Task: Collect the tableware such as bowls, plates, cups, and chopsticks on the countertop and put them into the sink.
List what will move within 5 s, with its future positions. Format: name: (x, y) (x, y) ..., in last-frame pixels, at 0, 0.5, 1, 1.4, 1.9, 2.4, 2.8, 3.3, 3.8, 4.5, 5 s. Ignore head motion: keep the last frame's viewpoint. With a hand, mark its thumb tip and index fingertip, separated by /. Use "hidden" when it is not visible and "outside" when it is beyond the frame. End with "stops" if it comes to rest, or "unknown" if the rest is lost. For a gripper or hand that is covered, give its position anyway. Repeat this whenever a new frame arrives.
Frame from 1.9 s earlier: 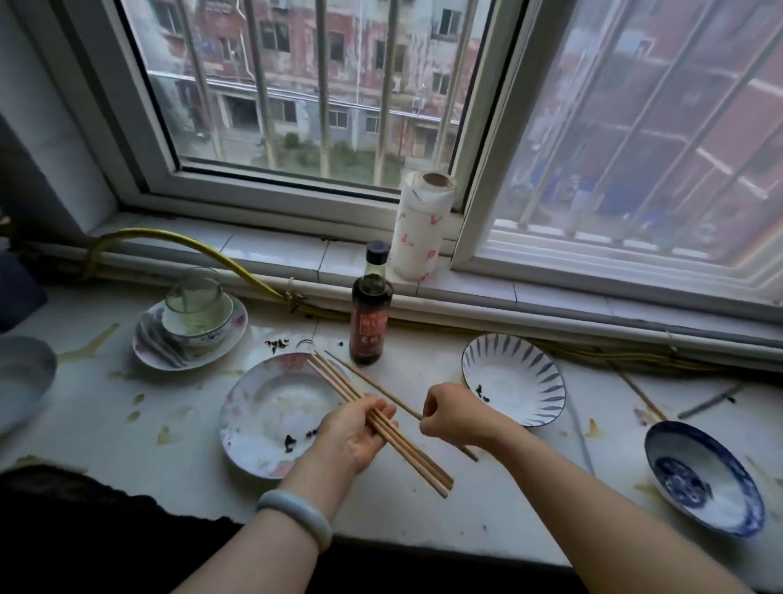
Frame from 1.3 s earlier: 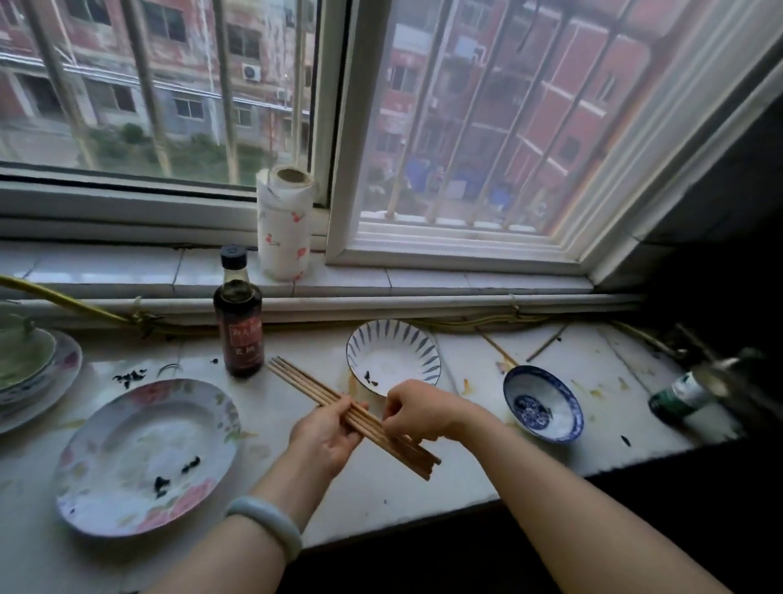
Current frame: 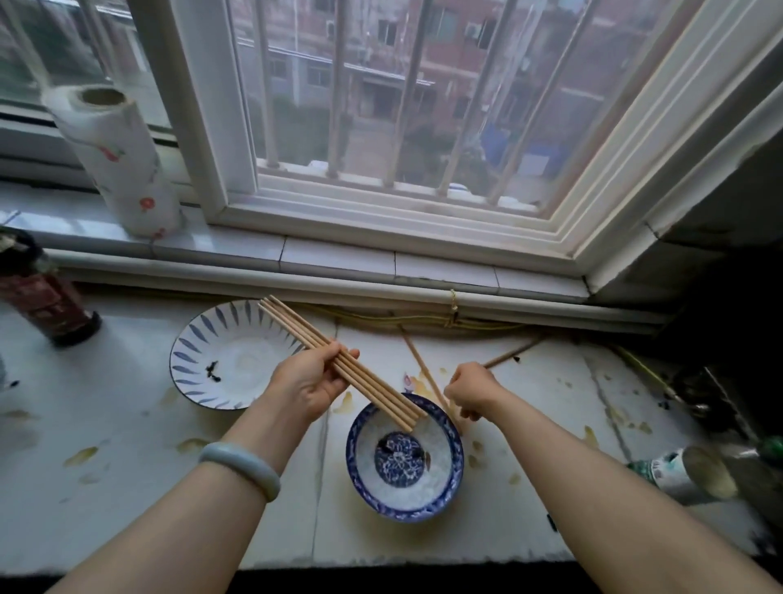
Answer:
bundle of wooden chopsticks: (343, 363) (367, 377) (411, 386) (382, 374) (375, 370) (406, 387) (398, 402) (328, 398) (289, 398) (124, 414) (140, 402)
single wooden chopstick: (432, 381) (438, 378) (414, 375) hidden hidden hidden hidden hidden hidden hidden hidden
single wooden chopstick: (502, 359) (502, 359) (502, 359) (496, 361) (497, 370) (491, 381) (429, 394) (333, 389) hidden hidden hidden
blue floral patterned bowl: (404, 457) (404, 457) (404, 457) (404, 457) (404, 457) (404, 457) (404, 457) (404, 457) (405, 459) (253, 333) (235, 348)
left hand: (341, 348)/(347, 345) (365, 361)/(371, 359) (420, 370)/(422, 374) (389, 358)/(394, 360) (379, 354)/(385, 356) (414, 366)/(418, 370) (411, 373)/(417, 382) (334, 356)/(338, 369) (312, 348)/(304, 360) (150, 372)/(153, 373) (161, 367)/(161, 372)
right hand: (454, 393)/(451, 397) (454, 396)/(457, 398) (449, 417)/(447, 415) (491, 366)/(491, 372) (492, 380)/(490, 382) (490, 397)/(507, 397) (439, 433)/(445, 435) (388, 386)/(396, 391) (432, 416)/(435, 423) (320, 327)/(319, 326) (303, 344)/(297, 348)

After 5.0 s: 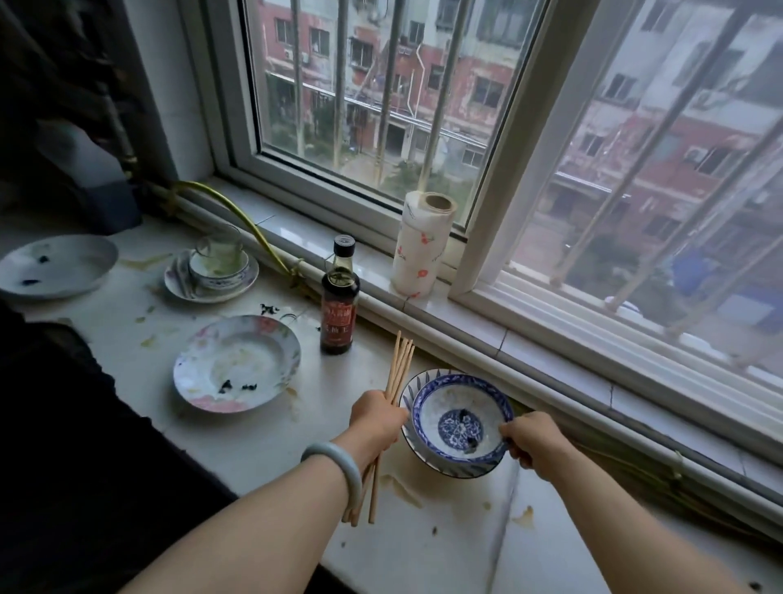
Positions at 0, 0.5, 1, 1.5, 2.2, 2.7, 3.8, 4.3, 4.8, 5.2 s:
bundle of wooden chopsticks: (380, 429) (382, 428) (380, 425) (328, 420) (153, 379) (148, 367) (29, 318) outside outside outside
blue floral patterned bowl: (461, 419) (457, 423) (458, 425) (415, 437) (258, 370) (244, 349) (241, 340) stops
white bowl with blue radial stripes: (450, 425) (451, 424) (449, 429) (408, 437) (248, 372) (236, 353) (243, 344) stops
white plate with green leaf print: (55, 266) (55, 266) (55, 266) (55, 266) (55, 266) (55, 266) (55, 266) (55, 266) (58, 267) (3, 234)
left hand: (403, 408)/(401, 412) (397, 409)/(397, 408) (388, 409)/(393, 411) (344, 419)/(347, 417) (173, 366)/(171, 363) (163, 352)/(167, 349) (57, 301)/(51, 299) outside outside outside
right hand: (510, 440)/(508, 443) (495, 433)/(507, 433) (500, 451)/(494, 455) (458, 467)/(457, 471) (298, 390)/(299, 397) (286, 362)/(285, 364) (183, 298)/(200, 304) (87, 277)/(88, 285) (97, 288)/(88, 294) (46, 245)/(37, 254)

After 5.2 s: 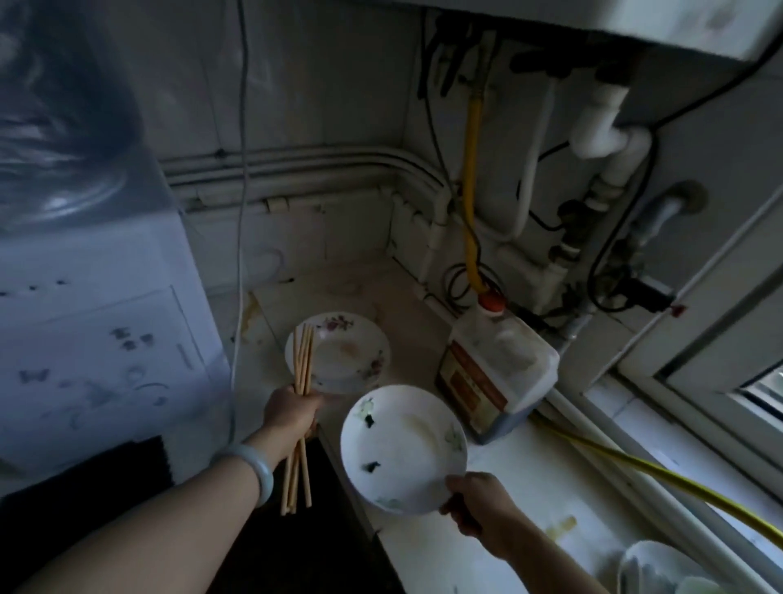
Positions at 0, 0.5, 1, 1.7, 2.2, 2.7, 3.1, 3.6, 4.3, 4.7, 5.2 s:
bundle of wooden chopsticks: (300, 419) (274, 385) (275, 375) (276, 368) (278, 389) (372, 484) (423, 530) (423, 532) (435, 509) (442, 507) (448, 503)
white plate with green leaf print: (404, 448) (353, 357) (341, 352) (342, 351) (349, 386) (469, 499) (526, 554) (528, 558) (522, 552) (525, 556) (519, 560)
scalloped plate with dark flower print: (338, 352) (338, 352) (332, 348) (340, 352) (350, 398) (458, 506) (508, 554) hidden hidden (511, 560) hidden
plate stacked with small bowls, spoons and green glass: (670, 573) (670, 573) (670, 573) (670, 573) (670, 573) (670, 573) (670, 573) (670, 573) outside outside (578, 557)
left hand: (319, 394)/(317, 400) (288, 365)/(289, 372) (293, 354)/(291, 364) (297, 354)/(291, 356) (300, 381)/(295, 388) (411, 491)/(403, 486) (460, 543)/(454, 536) (462, 544)/(449, 535) (464, 499)/(461, 497) (472, 502)/(472, 496) (484, 499)/(484, 491)
right hand: (455, 491)/(446, 506) (387, 388)/(383, 391) (373, 379)/(364, 387) (369, 375)/(364, 383) (379, 419)/(380, 426) (518, 561)/(517, 576) outside outside outside outside outside

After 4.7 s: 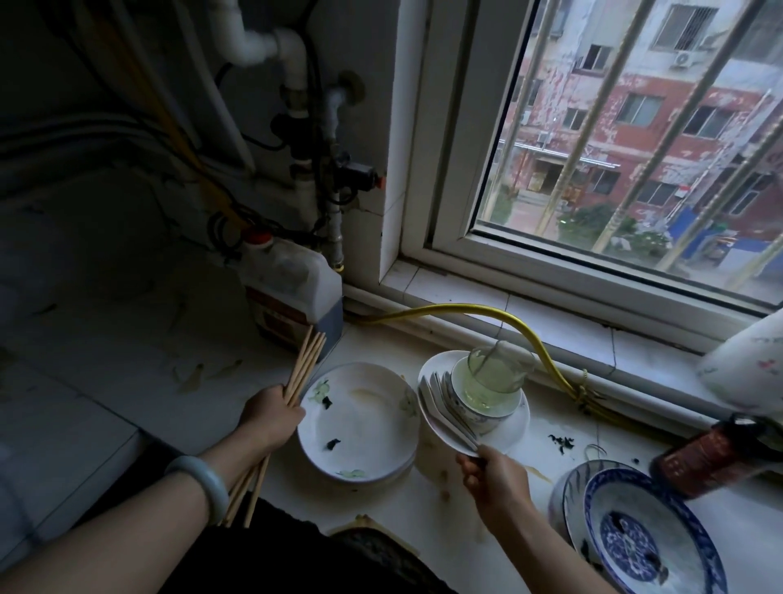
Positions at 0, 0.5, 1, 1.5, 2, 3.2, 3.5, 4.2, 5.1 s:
bundle of wooden chopsticks: (276, 426) (276, 419) (265, 422) (272, 426) (285, 426) (289, 423) (285, 429) (293, 430) (273, 440)
plate stacked with small bowls, spoons and green glass: (475, 400) (393, 398) (361, 415) (356, 418) (364, 416) (363, 416) (362, 415) (364, 415) (350, 417)
left hand: (302, 407)/(301, 404) (305, 399)/(305, 393) (296, 398)/(297, 402) (294, 418)/(298, 411) (303, 419)/(303, 413) (302, 421)/(296, 415) (299, 419)/(294, 415) (309, 411)/(295, 399) (296, 416)/(286, 428)
right hand: (475, 457)/(466, 456) (425, 451)/(416, 459) (402, 462)/(394, 472) (401, 451)/(400, 470) (412, 445)/(417, 456) (409, 445)/(420, 456) (405, 444)/(418, 457) (409, 415)/(422, 417) (397, 387)/(403, 407)

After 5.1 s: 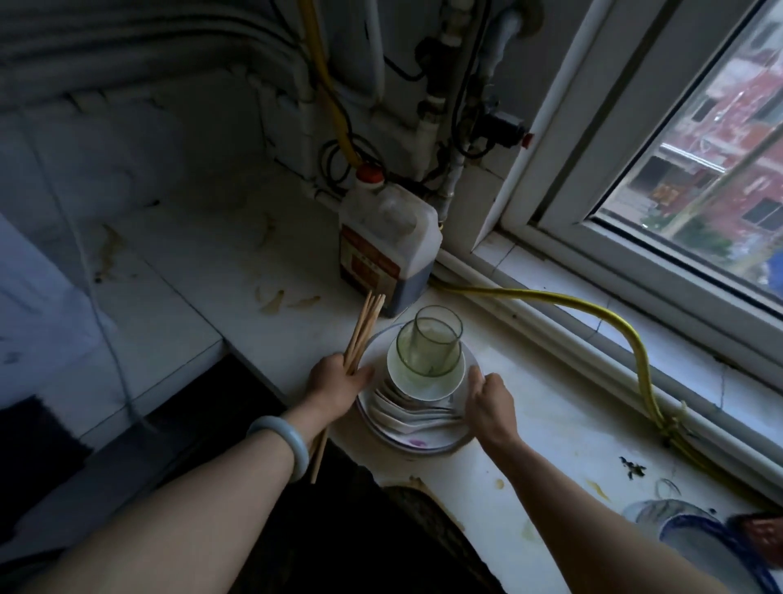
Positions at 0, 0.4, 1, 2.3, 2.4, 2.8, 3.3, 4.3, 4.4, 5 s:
bundle of wooden chopsticks: (345, 382) (254, 414) outside outside outside outside outside outside outside outside
white plate with green leaf print: (417, 393) (349, 397) (112, 513) outside outside outside outside outside outside outside
scalloped plate with dark flower print: (416, 402) (350, 401) (142, 497) outside outside outside outside outside outside outside
plate stacked with small bowls, spoons and green glass: (420, 381) (347, 383) (93, 498) outside outside outside outside outside outside outside
left hand: (370, 366)/(358, 374) (289, 384)/(279, 387) outside outside outside outside outside outside outside outside
right hand: (477, 366)/(476, 386) (404, 346)/(409, 367) (160, 412)/(194, 424) outside outside outside outside outside outside outside

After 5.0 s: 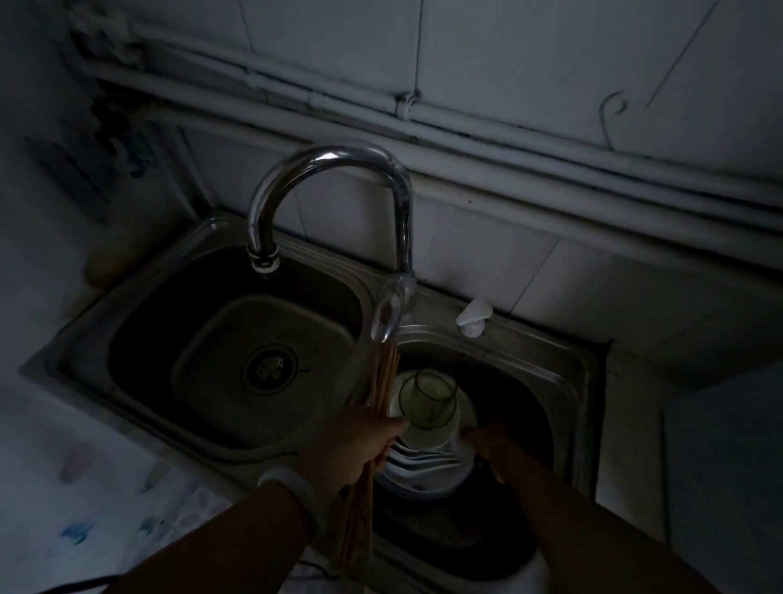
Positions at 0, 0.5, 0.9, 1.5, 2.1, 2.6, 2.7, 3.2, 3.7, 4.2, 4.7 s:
bundle of wooden chopsticks: (372, 451) (391, 477) (473, 485) (486, 450) (548, 446) (554, 434) (545, 427) (531, 421) (533, 421) (540, 448) (575, 504)
left hand: (404, 421)/(393, 435) (422, 421)/(408, 449) (479, 396)/(503, 419) (372, 331)/(402, 367) (428, 364)/(451, 374) (390, 420)/(396, 425) (391, 427)/(395, 433) (394, 435)/(400, 443) (403, 430)/(404, 426) (440, 411)/(428, 427) (494, 426)/(496, 415)
right hand: (460, 429)/(471, 418) (467, 435)/(465, 424) (480, 439)/(452, 460) (512, 464)/(533, 473) (478, 417)/(464, 394) (494, 427)/(488, 407) (490, 423)/(485, 403) (486, 423)/(482, 404) (497, 441)/(487, 393) (520, 460)/(549, 402) (577, 521)/(637, 449)

